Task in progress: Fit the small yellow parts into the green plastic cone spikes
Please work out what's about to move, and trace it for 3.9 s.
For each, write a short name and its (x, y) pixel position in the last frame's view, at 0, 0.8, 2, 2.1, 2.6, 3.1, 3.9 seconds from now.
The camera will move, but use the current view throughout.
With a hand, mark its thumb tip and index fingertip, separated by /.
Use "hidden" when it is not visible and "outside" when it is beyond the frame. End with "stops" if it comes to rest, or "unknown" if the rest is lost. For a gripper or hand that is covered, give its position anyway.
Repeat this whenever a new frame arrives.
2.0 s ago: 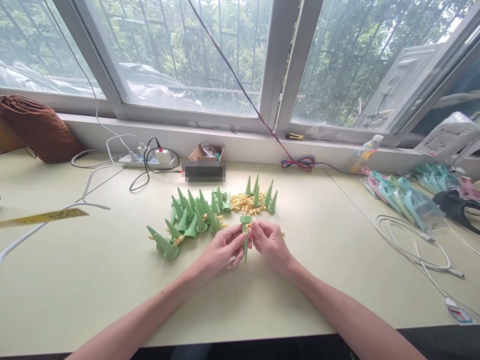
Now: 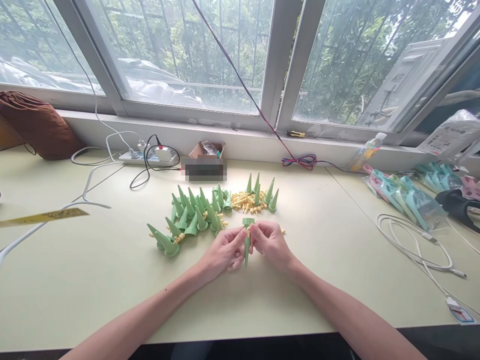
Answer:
small yellow plastic part: (248, 231) (248, 233) (250, 230) (251, 230) (255, 234) (254, 244) hidden
left hand: (250, 229)/(251, 251) (250, 232)/(250, 252) (258, 240)/(254, 245) (256, 238)/(256, 241) (255, 241)/(249, 218) (253, 247)/(253, 229) (245, 255)/(264, 255)
right hand: (250, 227)/(254, 243) (249, 230)/(253, 245) (254, 224)/(255, 244) (261, 218)/(257, 237) (266, 211)/(259, 219) (266, 208)/(267, 220) (274, 212)/(283, 221)

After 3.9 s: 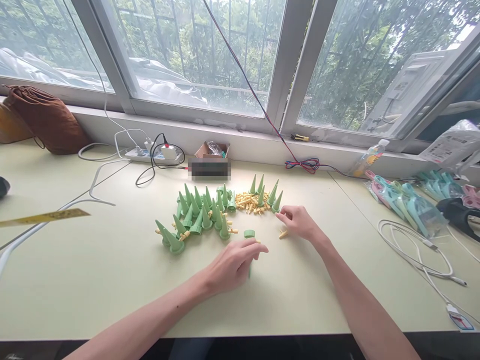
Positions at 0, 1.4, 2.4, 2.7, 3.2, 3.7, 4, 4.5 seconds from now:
left hand: (249, 255)/(267, 256) (252, 244)/(260, 248) (251, 239)/(258, 239) (250, 239)/(257, 238) (251, 242)/(257, 234) (252, 242)/(256, 235) (253, 243)/(256, 237) (251, 238)/(254, 234)
right hand: (277, 213)/(285, 223) (264, 219)/(257, 211) (264, 220)/(262, 221) (263, 224)/(262, 223) (264, 224)/(262, 224) (264, 226)/(259, 224) (262, 223)/(256, 219) (263, 222)/(257, 217)

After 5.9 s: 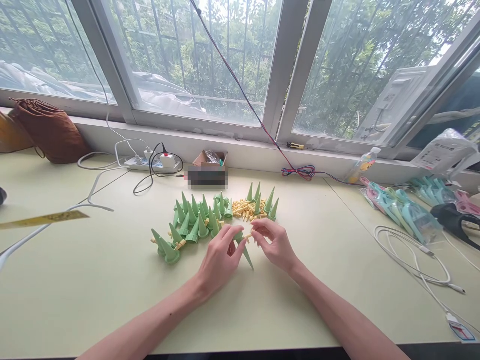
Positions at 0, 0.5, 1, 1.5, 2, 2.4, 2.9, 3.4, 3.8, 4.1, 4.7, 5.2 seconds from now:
right hand: (253, 232)/(250, 226) (251, 233)/(251, 239) (249, 238)/(246, 236) (250, 237)/(247, 238) (251, 233)/(253, 248) (248, 239)/(247, 240) (248, 238)/(248, 242) (249, 237)/(250, 244) (249, 237)/(249, 244) (248, 239)/(248, 239) (249, 237)/(248, 240) (249, 236)/(251, 247)

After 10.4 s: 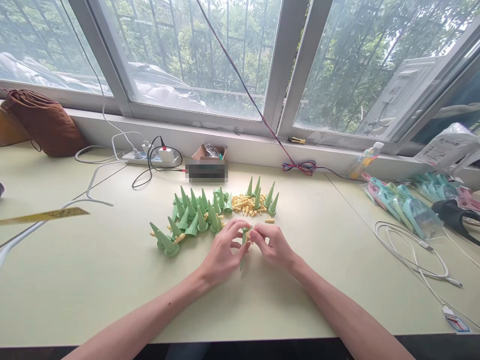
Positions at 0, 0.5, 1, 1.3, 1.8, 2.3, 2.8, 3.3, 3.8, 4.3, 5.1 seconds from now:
green plastic cone spike: (245, 243) (244, 244) (243, 243) (242, 242) (241, 241) (240, 242) (241, 243) (241, 243) (255, 240) (249, 231) (255, 231)
right hand: (251, 231)/(256, 245) (246, 238)/(255, 245) (251, 233)/(259, 243) (251, 233)/(259, 243) (251, 233)/(260, 243) (251, 233)/(264, 243) (252, 228)/(261, 243) (251, 228)/(260, 244) (257, 219)/(267, 238) (262, 215)/(260, 232) (257, 219)/(258, 225)

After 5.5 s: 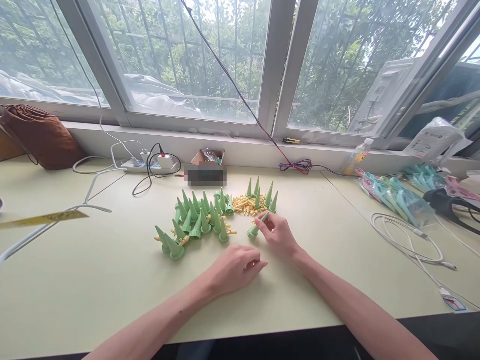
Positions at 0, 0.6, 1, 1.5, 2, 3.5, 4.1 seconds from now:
green plastic cone spike: (256, 229) (255, 235) (241, 247) (219, 245) (213, 242) stops
small yellow plastic part: (253, 226) (251, 228) (233, 240) (211, 240) hidden hidden hidden
left hand: (263, 262)/(253, 273) (266, 282)/(251, 289) (265, 283)/(251, 293) (264, 282)/(253, 292) (265, 285)/(261, 293) unknown
right hand: (257, 219)/(258, 225) (255, 225)/(258, 234) (241, 246)/(241, 250) (214, 244)/(225, 249) (209, 236)/(215, 243) (211, 194)/(209, 195) (203, 203)/(209, 209)

